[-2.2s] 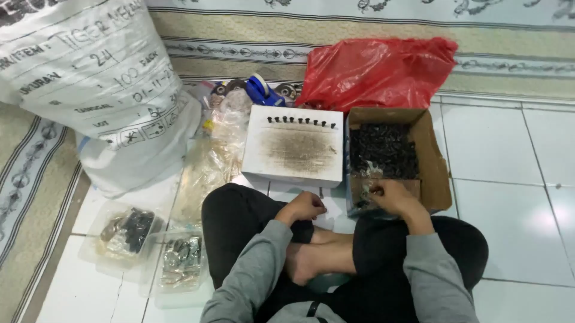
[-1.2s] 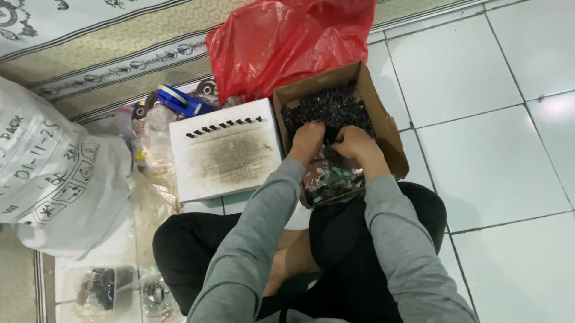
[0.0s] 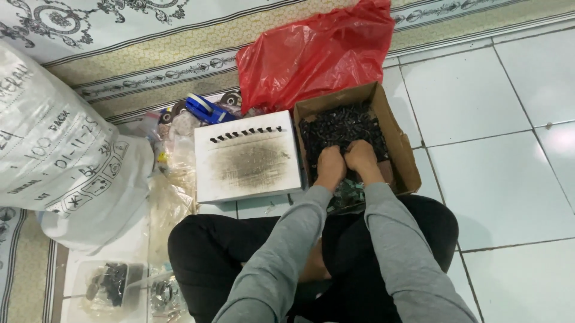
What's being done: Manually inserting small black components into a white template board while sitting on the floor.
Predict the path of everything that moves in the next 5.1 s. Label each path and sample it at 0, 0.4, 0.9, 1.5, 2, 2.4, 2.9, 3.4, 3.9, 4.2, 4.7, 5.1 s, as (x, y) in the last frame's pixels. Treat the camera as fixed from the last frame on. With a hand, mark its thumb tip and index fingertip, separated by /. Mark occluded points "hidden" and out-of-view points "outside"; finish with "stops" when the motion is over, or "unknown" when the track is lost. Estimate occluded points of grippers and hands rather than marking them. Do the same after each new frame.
small black component: hidden hidden (327, 147) (295, 170) (292, 170) (287, 151) (209, 125) (217, 126) (214, 132) stops
left hand: (336, 155)/(338, 153) (333, 156)/(335, 161) (308, 162)/(308, 156) (287, 174)/(287, 167) (282, 175)/(282, 169) (273, 172)/(273, 162) (284, 177)/(287, 174) (285, 175)/(287, 172) (286, 172)/(290, 165) (288, 174)/(291, 165) (317, 173)/(320, 166) (346, 141)/(351, 139)
right hand: (350, 153)/(350, 151) (360, 155)/(359, 156) (328, 148)/(328, 149) (296, 175)/(294, 173) (291, 174)/(292, 173) (281, 158)/(282, 153) (198, 129)/(193, 129) (205, 131)/(202, 129) (216, 125)/(210, 118) (321, 113)/(319, 106) (360, 161)/(366, 151) (373, 145)/(375, 143)

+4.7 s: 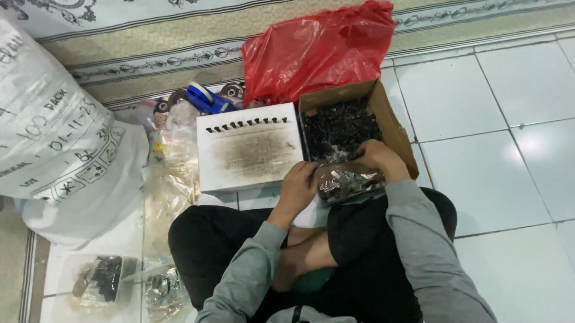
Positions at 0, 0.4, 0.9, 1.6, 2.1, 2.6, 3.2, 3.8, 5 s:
small black component: hidden hidden hidden hidden hidden (301, 171) (293, 175) (291, 171) (279, 127)
left hand: (317, 171)/(319, 165) (340, 144)/(344, 141) (357, 147)/(356, 148) (351, 155)/(349, 162) (348, 161)/(348, 161) (288, 174)/(293, 172) (288, 177)/(291, 174) (286, 173)/(287, 168) (290, 174)/(290, 168)
right hand: (353, 163)/(358, 154) (364, 149)/(365, 147) (358, 142)/(361, 144) (356, 153)/(361, 158) (363, 153)/(363, 158) (304, 173)/(303, 172) (295, 177)/(294, 177) (290, 175)/(290, 169) (278, 133)/(274, 127)

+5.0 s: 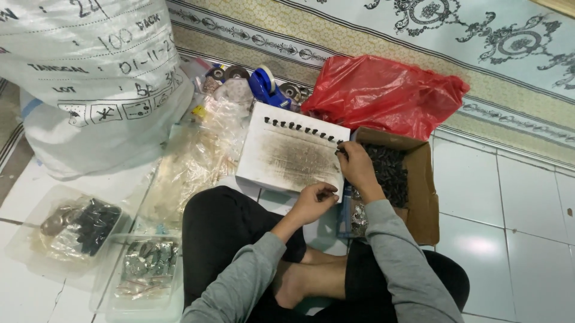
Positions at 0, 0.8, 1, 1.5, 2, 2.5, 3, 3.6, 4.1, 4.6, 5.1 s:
small black component: (340, 150) (349, 159) stops
small black component: hidden hidden hidden hidden hidden hidden hidden (322, 178) (319, 177) (318, 176) (341, 153)
left hand: (335, 198)/(336, 192) (375, 210)/(377, 203) (386, 201)/(385, 195) (380, 199)/(382, 197) (382, 191)/(376, 191) (377, 196)/(376, 199) (386, 194)/(384, 191) (313, 176)/(313, 175) (314, 176)/(314, 174) (313, 175)/(313, 173) (312, 175)/(311, 167)
right hand: (339, 156)/(338, 148) (397, 224)/(398, 223) (387, 205)/(384, 202) (390, 203)/(387, 206) (390, 196)/(386, 199) (384, 195)/(381, 200) (392, 191)/(389, 192) (329, 180)/(326, 179) (323, 178)/(322, 180) (323, 176)/(320, 179) (343, 156)/(344, 154)

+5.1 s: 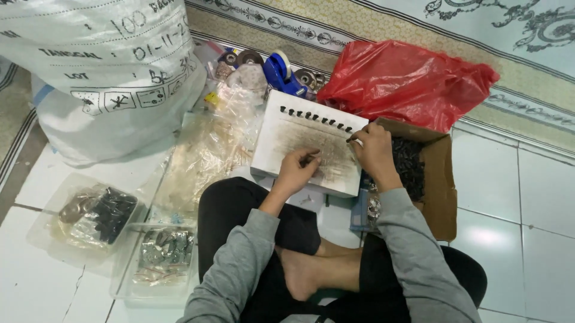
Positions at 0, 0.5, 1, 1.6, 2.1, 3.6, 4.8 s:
small black component: hidden hidden hidden hidden hidden (346, 187) (335, 183)
left hand: (319, 161)/(318, 153) (319, 162)/(319, 155) (332, 171)/(333, 162) (378, 185)/(376, 187) (379, 173)/(377, 173) (336, 184)/(338, 178) (332, 182)/(332, 177)
right hand: (353, 142)/(354, 140) (348, 143)/(350, 139) (410, 181)/(412, 174) (394, 199)/(392, 191) (384, 186)/(383, 185) (348, 192)/(348, 191) (337, 188)/(338, 187)

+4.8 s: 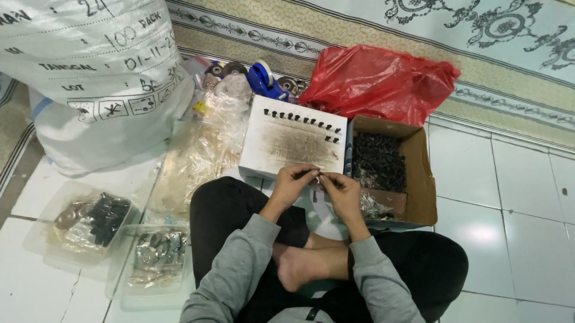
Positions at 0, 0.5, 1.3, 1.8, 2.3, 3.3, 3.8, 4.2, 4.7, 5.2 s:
small black component: (319, 174) (325, 139) (320, 137) (329, 152) stops
left hand: (317, 174)/(317, 169) (313, 169)/(314, 163) (315, 170)/(315, 165) (337, 183)/(338, 176) (376, 183)/(378, 183) (367, 195)/(365, 196) (356, 189)/(354, 185) (359, 191)/(357, 188) (367, 186)/(364, 182) (363, 182)/(361, 179)
right hand: (322, 179)/(322, 178) (327, 142)/(328, 139) (324, 139)/(325, 132) (400, 193)/(401, 189) (381, 204)/(381, 200) (375, 194)/(373, 204) (381, 201)/(377, 199) (380, 198)/(376, 201) (376, 198)/(373, 201) (370, 192)/(365, 192)

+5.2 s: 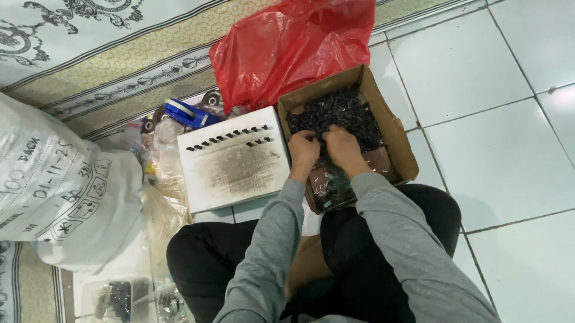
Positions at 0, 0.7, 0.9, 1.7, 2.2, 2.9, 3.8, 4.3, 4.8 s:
small black component: hidden hidden hidden (316, 136) (305, 149) (296, 160) (293, 160) stops
left hand: (313, 138)/(313, 135) (310, 136)/(312, 133) (311, 136)/(312, 132) (310, 144)/(310, 136) (300, 157)/(300, 148) (291, 166)/(291, 159) (287, 162)/(289, 158) (285, 167)/(286, 159) (285, 169)/(286, 161)
right hand: (330, 141)/(327, 142) (327, 139)/(328, 142) (325, 144)/(326, 146) (323, 141)/(324, 130) (310, 154)/(311, 151) (303, 161)/(301, 160) (298, 162)/(295, 165) (298, 163)/(295, 164) (296, 166)/(292, 167)

